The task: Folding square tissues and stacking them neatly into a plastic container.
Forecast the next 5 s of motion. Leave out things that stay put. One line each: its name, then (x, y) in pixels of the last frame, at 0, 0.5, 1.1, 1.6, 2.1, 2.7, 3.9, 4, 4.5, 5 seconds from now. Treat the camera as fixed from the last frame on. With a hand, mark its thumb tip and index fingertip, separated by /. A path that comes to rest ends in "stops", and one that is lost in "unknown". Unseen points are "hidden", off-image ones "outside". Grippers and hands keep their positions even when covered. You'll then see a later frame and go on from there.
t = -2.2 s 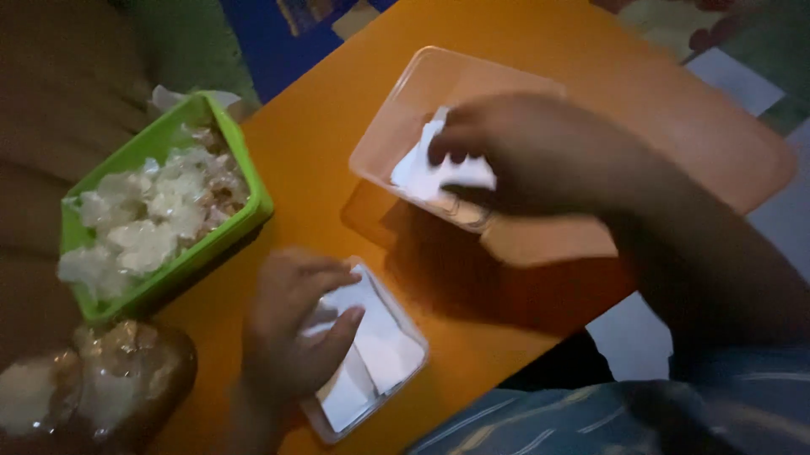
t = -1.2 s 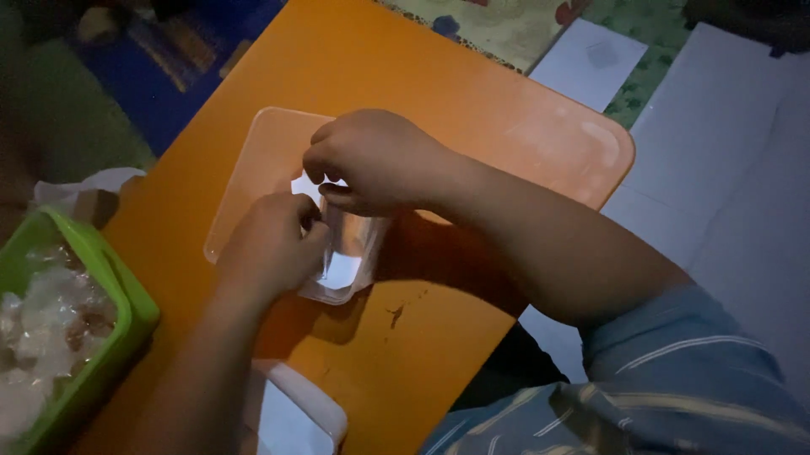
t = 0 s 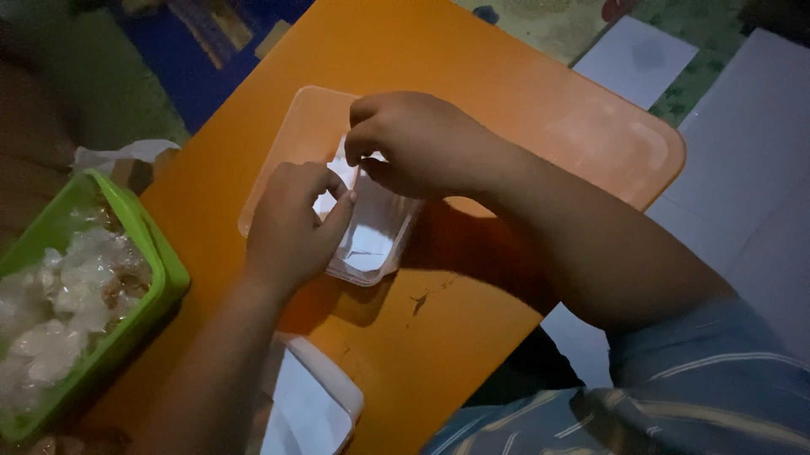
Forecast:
white folded tissue: (354, 209) (332, 187) (282, 325) outside (184, 438) (180, 446) outside outside outside outside
left hand: (350, 194)/(343, 201) (333, 185)/(334, 184) (248, 360)/(238, 379) outside outside outside outside outside outside outside
right hand: (370, 161)/(364, 164) (330, 140)/(342, 134) (291, 282)/(297, 271) outside/(111, 409) outside/(182, 431) (212, 454)/(208, 438) outside/(179, 448) outside/(175, 452) outside outside/(205, 447)

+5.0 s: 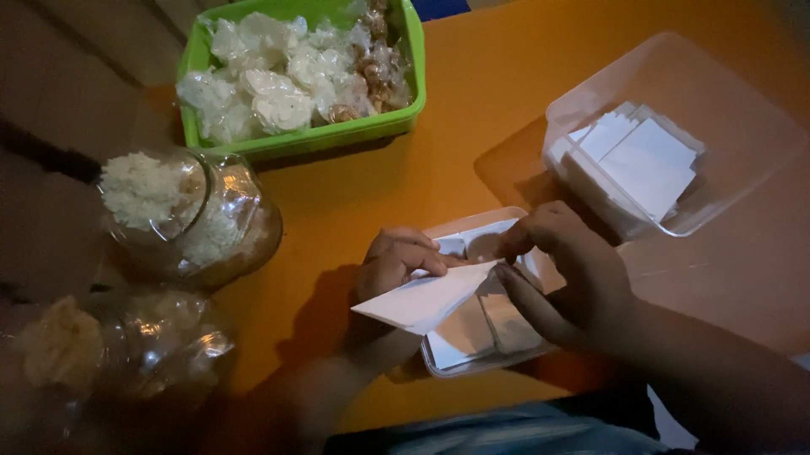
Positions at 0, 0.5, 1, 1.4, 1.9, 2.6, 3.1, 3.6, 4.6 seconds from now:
white folded tissue: (424, 298) (419, 298) (424, 303) (428, 309) (434, 316) (434, 298) (416, 279) (423, 285) (421, 292)
left hand: (450, 279)/(439, 269) (450, 278)/(434, 266) (449, 286)/(442, 274) (455, 296)/(445, 277) (460, 293)/(449, 283) (450, 291)/(442, 276) (442, 272)/(427, 267) (435, 273)/(429, 270) (454, 281)/(430, 267)
right hand: (503, 267)/(510, 257) (505, 280)/(499, 262) (496, 278)/(489, 252) (490, 289)/(488, 258) (495, 293)/(498, 284) (512, 283)/(496, 262) (519, 282)/(511, 254) (496, 296)/(493, 255) (503, 277)/(515, 266)

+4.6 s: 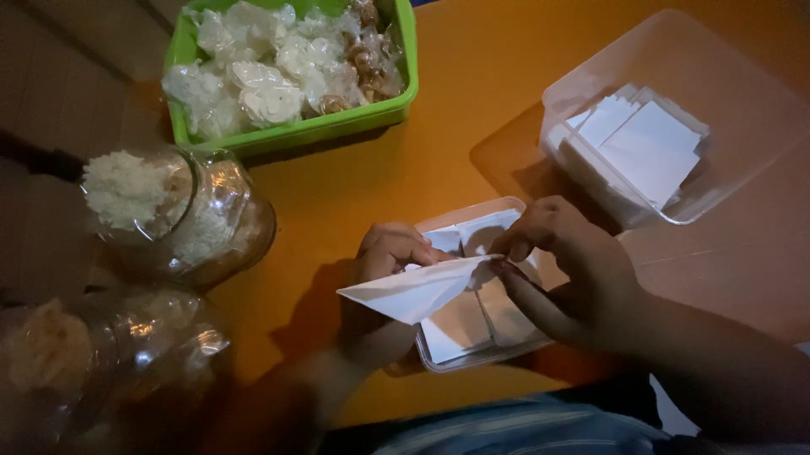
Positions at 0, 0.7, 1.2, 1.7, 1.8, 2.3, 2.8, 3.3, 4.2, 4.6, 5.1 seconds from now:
white folded tissue: (415, 286) (419, 284) (429, 251) (422, 244) (424, 241) (437, 265) (443, 275) (441, 280) (452, 290) (453, 298) (456, 303)
left hand: (449, 273)/(424, 260) (452, 270)/(432, 261) (432, 259)/(423, 249) (414, 260)/(411, 246) (397, 241)/(406, 224) (412, 235)/(404, 218) (405, 234)/(402, 237) (408, 232)/(401, 231) (447, 299)/(444, 256) (455, 340)/(440, 274) (458, 348)/(450, 275)
right hand: (498, 269)/(511, 257) (491, 278)/(475, 254) (497, 264)/(489, 254) (485, 278)/(483, 256) (489, 278)/(484, 241) (493, 315)/(454, 283) (492, 335)/(459, 301) (482, 338)/(450, 305) (488, 351)/(445, 300) (523, 348)/(481, 259) (525, 344)/(481, 261)

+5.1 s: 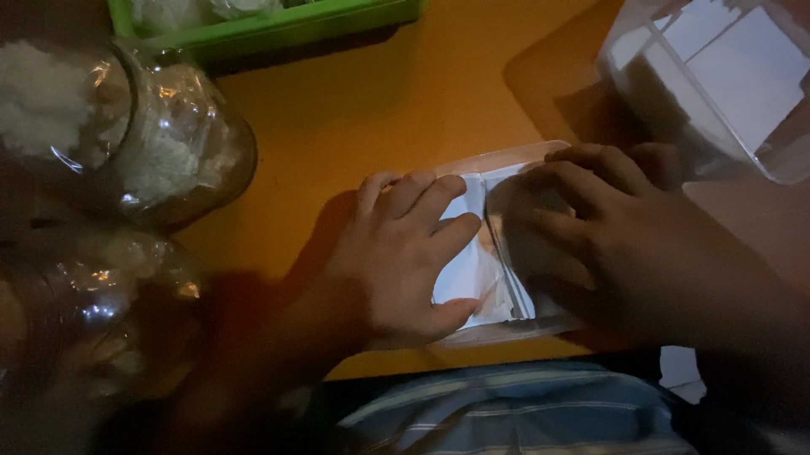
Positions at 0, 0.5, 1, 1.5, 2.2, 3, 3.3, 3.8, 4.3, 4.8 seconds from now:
white folded tissue: (473, 258) (471, 260) (464, 272) stops
white folded tissue: (748, 76) (748, 76) (748, 76) (748, 76) (748, 76) (748, 76) (754, 94) outside outside (708, 164)
left hand: (473, 311)/(471, 226) (473, 309)/(474, 222) (503, 308)/(480, 205) (493, 281)/(494, 172) (762, 112)/(727, 97) (763, 123)/(725, 97) (772, 115)/(732, 94) (808, 63)/(781, 58) outside (614, 194)/(603, 185)
right hand: (548, 307)/(509, 210) (539, 298)/(513, 208) (531, 292)/(514, 215) (547, 284)/(538, 228) outside outside outside outside outside outside

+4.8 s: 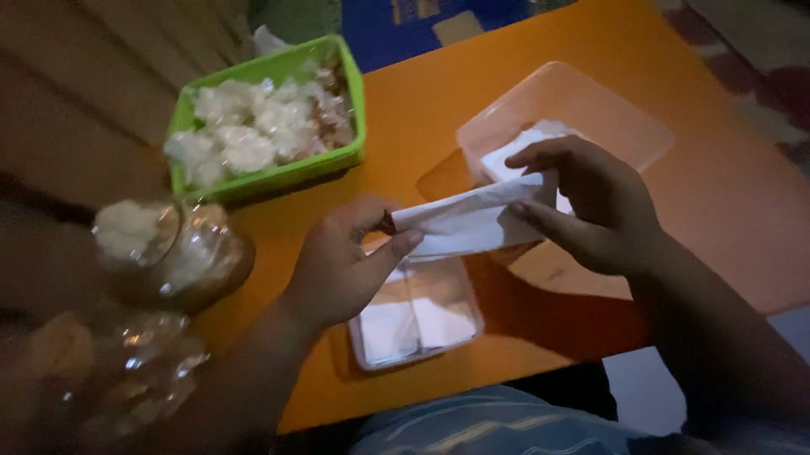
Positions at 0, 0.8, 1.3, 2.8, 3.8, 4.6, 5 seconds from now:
white folded tissue: (471, 217) (393, 246) (391, 247) (392, 252) (405, 242) (405, 271) (415, 265)
left hand: (415, 236)/(416, 233) (349, 255)/(337, 240) (340, 248)/(336, 245) (343, 253)/(350, 245) (359, 258)/(340, 233) (341, 300)/(368, 237) (360, 270)/(357, 243)
right hand: (518, 208)/(521, 166) (457, 239)/(429, 204) (452, 245)/(434, 228) (438, 248)/(435, 242) (450, 232)/(454, 212) (454, 239)/(457, 233) (456, 236)/(461, 223)

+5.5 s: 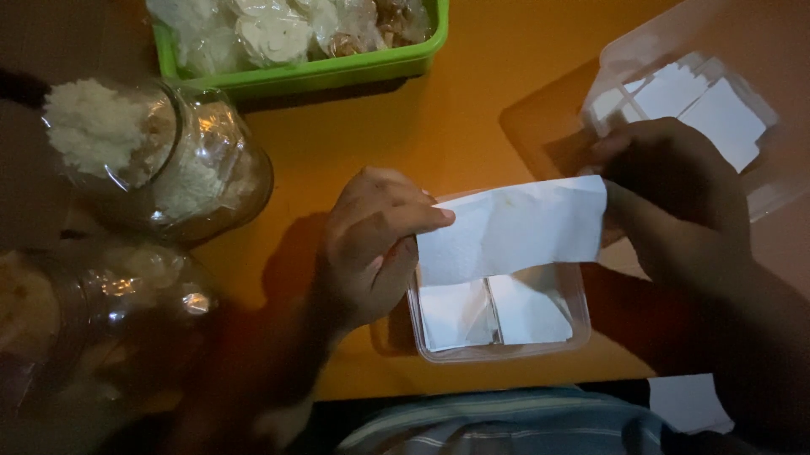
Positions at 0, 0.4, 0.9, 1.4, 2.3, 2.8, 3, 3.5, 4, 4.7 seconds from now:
white folded tissue: (511, 229) (503, 235) (508, 221) (492, 261) (517, 263) (581, 258) (580, 254) (534, 287) (531, 275) (523, 272)
left hand: (424, 228)/(444, 221) (420, 226)/(449, 228) (456, 234)/(452, 201) (473, 258)/(469, 200) (432, 223)/(453, 234) (465, 266)/(470, 268) (486, 307)/(508, 306) (455, 285)/(488, 271) (489, 331)/(489, 291) (479, 339)/(495, 275)
right hand: (591, 188)/(605, 160) (579, 199)/(598, 164) (548, 266)/(590, 204) (583, 281)/(549, 261) (549, 256)/(567, 245) (671, 266)/(615, 224) (622, 212)/(630, 170) (561, 251)/(540, 200) (543, 242)/(530, 199) (555, 311)/(543, 273)

